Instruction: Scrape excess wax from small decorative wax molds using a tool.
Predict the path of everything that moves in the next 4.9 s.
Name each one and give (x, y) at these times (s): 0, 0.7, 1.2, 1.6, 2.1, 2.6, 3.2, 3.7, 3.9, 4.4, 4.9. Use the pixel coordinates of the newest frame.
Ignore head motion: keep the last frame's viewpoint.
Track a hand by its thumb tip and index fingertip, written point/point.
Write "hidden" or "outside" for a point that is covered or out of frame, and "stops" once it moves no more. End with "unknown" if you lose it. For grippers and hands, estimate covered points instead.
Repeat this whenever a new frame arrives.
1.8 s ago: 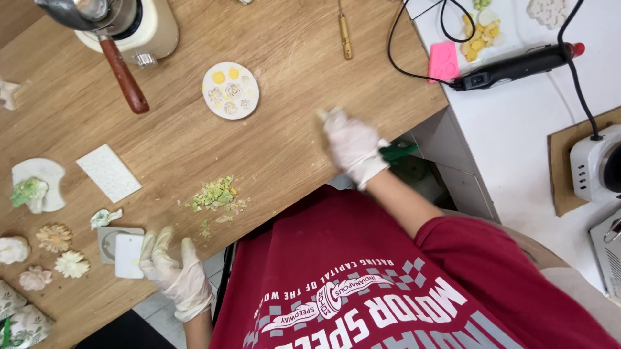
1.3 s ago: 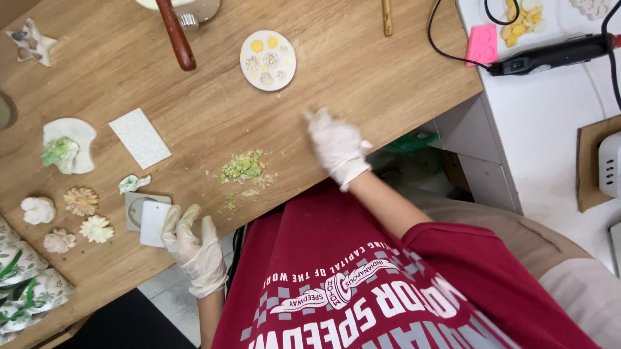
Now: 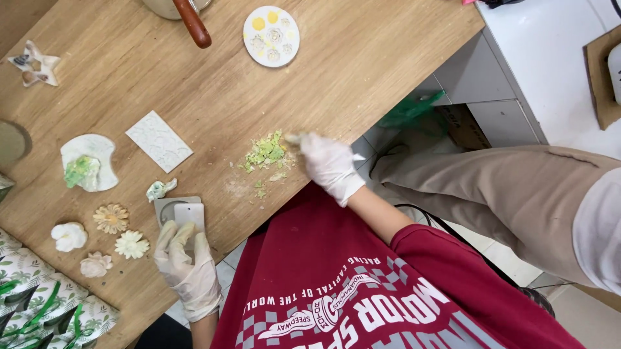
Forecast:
small scraper with white blade and yellow handle: (300, 142) (386, 103) (367, 108) (349, 83) (334, 106) (296, 109) (282, 122) (266, 140) (270, 140) (270, 135) (277, 141)
small metal pot with wooden handle: (187, 12) (187, 12) (187, 12) (187, 12) (149, 24) (113, 300) (279, 264) (300, 244) (300, 236) stops
left hand: (204, 237)/(192, 227) (206, 232)/(194, 222) (210, 227)/(200, 218) (227, 215)/(202, 203) (163, 2)/(199, 16) (199, 238)/(229, 241) (300, 267)/(322, 277) (310, 243)/(325, 262) (309, 234)/(320, 252) (307, 231)/(316, 251) (305, 231)/(314, 250)
right hand: (304, 140)/(308, 137) (387, 105)/(383, 100) (373, 109)/(361, 106) (349, 82)/(354, 84) (341, 109)/(341, 97) (302, 112)/(299, 106) (283, 124)/(279, 119) (273, 134)/(271, 138) (273, 136)/(275, 138) (280, 130)/(274, 138) (286, 135)/(283, 144)

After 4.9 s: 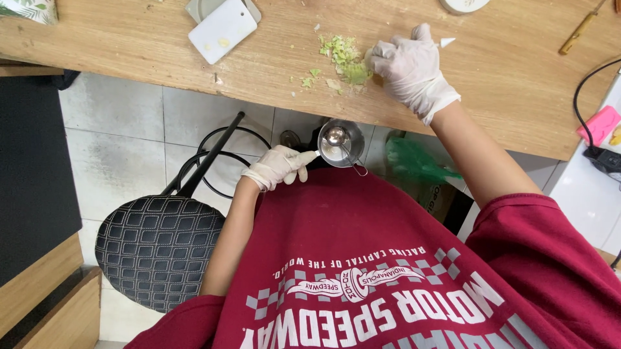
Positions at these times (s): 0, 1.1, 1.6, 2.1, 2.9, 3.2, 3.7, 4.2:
small scraper with white blade and yellow handle: (374, 58) (373, 71) (356, 134) (398, 105) (441, 29) (369, 106) (375, 19) (341, 127)
small metal pot with wooden handle: (341, 143) (342, 142) (339, 143) (344, 145) (346, 146) (341, 143) (337, 147) (325, 144)
pile of green wax shavings: (346, 59) (345, 66) (342, 71) (343, 56) (343, 56) (343, 56) (343, 56) (325, 137)
left hand: (316, 155)/(301, 179) (315, 153)/(299, 179) (311, 147)/(295, 173) (316, 148)/(297, 174) (317, 152)/(298, 178) (310, 150)/(295, 175) (307, 153)/(292, 178) (297, 145)/(282, 169)
right hand: (386, 62)/(375, 66) (386, 74)/(384, 76) (365, 134)/(363, 130) (390, 104)/(398, 110) (447, 31)/(447, 39) (373, 101)/(381, 105) (385, 19)/(386, 25) (337, 129)/(343, 127)

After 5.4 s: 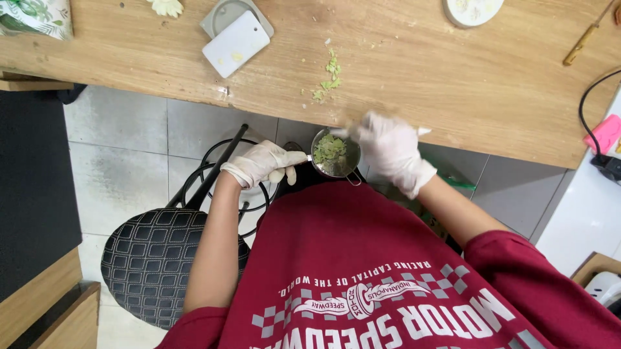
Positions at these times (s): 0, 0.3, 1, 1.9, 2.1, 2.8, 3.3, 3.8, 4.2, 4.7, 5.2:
small scraper with white blade and yellow handle: (349, 134) (360, 41) (336, 78) (422, 24) (348, 133) (328, 131) (357, 145) (485, 49) (370, 168) (486, 58) (386, 164)
small metal pot with wooden handle: (335, 153) (325, 151) (312, 146) (320, 148) (328, 149) (315, 154) (346, 162) (368, 172) (366, 166) (375, 172) (371, 170)
pile of green wax shavings: (331, 149) (319, 147) (308, 145) (316, 146) (324, 146) (311, 152) (341, 160) (362, 168) (359, 162) (369, 168) (365, 166)
left hand: (306, 158)/(289, 181) (294, 155)/(280, 178) (283, 152)/(270, 175) (289, 156)/(276, 176) (299, 154)/(284, 175) (284, 162)/(273, 182) (317, 166)/(302, 185) (337, 174)/(317, 192) (338, 170)/(319, 188) stops
right hand: (361, 133)/(355, 130) (376, 27)/(379, 37) (330, 76)/(345, 76) (419, 31)/(428, 40) (350, 131)/(353, 127) (325, 137)/(336, 121) (354, 148)/(361, 140) (497, 54)/(493, 59) (375, 163)/(378, 163) (486, 59)/(491, 64) (392, 161)/(386, 161)

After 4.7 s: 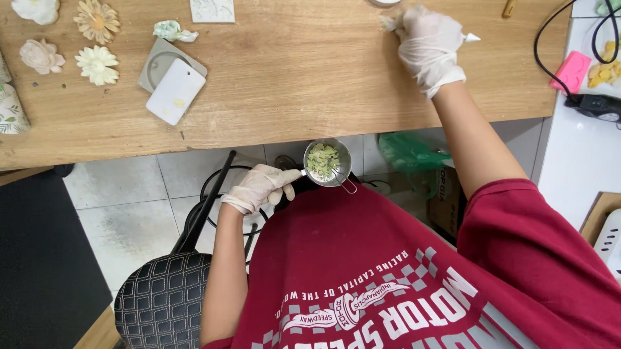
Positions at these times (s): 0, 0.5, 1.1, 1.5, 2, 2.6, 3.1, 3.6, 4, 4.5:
small scraper with white blade and yellow handle: (397, 24) (339, 151) (367, 137) (309, 117) (323, 157) (343, 135) (352, 66) (419, 54) (371, 60) (186, 64)
small metal pot with wooden handle: (327, 162) (321, 161) (320, 163) (302, 161) (288, 166) (257, 157) outside outside outside outside
white rectangular wax tablet with hole: (176, 91) (176, 91) (176, 91) (176, 91) (176, 91) (176, 91) (176, 91) (176, 91) (176, 91) (152, 76)
pile of green wax shavings: (322, 160) (319, 159) (318, 160) (302, 158) (290, 162) (265, 146) outside outside outside outside
left hand: (298, 173)/(287, 196) (297, 170)/(287, 195) (296, 175)/(286, 198) (279, 176)/(272, 200) (271, 186)/(269, 210) (240, 186)/(249, 208) outside/(238, 4) outside (127, 44)/(85, 29) (164, 92)/(139, 91)
right hand: (397, 25)/(403, 28) (343, 146)/(338, 148) (370, 135)/(360, 129) (311, 126)/(313, 116) (336, 155)/(319, 150) (357, 135)/(340, 126) (357, 75)/(357, 58) (421, 65)/(424, 51) (371, 70)/(374, 55) (188, 75)/(187, 61)

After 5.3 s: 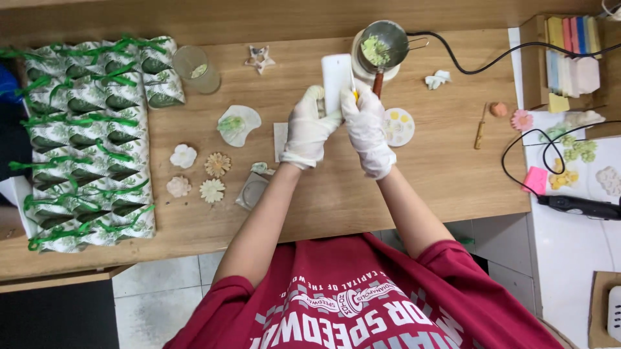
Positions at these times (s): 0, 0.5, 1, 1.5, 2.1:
white rectangular wax tablet with hole: (337, 82) (363, 16) (370, 14) hidden hidden
left hand: (346, 109)/(336, 95) (365, 34)/(350, 15) (374, 32)/(364, 22) (346, 59)/(358, 43) (346, 72)/(346, 61)
right hand: (344, 88)/(343, 81) outside/(383, 3) (366, 18)/(368, 28) (378, 35)/(377, 33) (385, 64)/(383, 67)

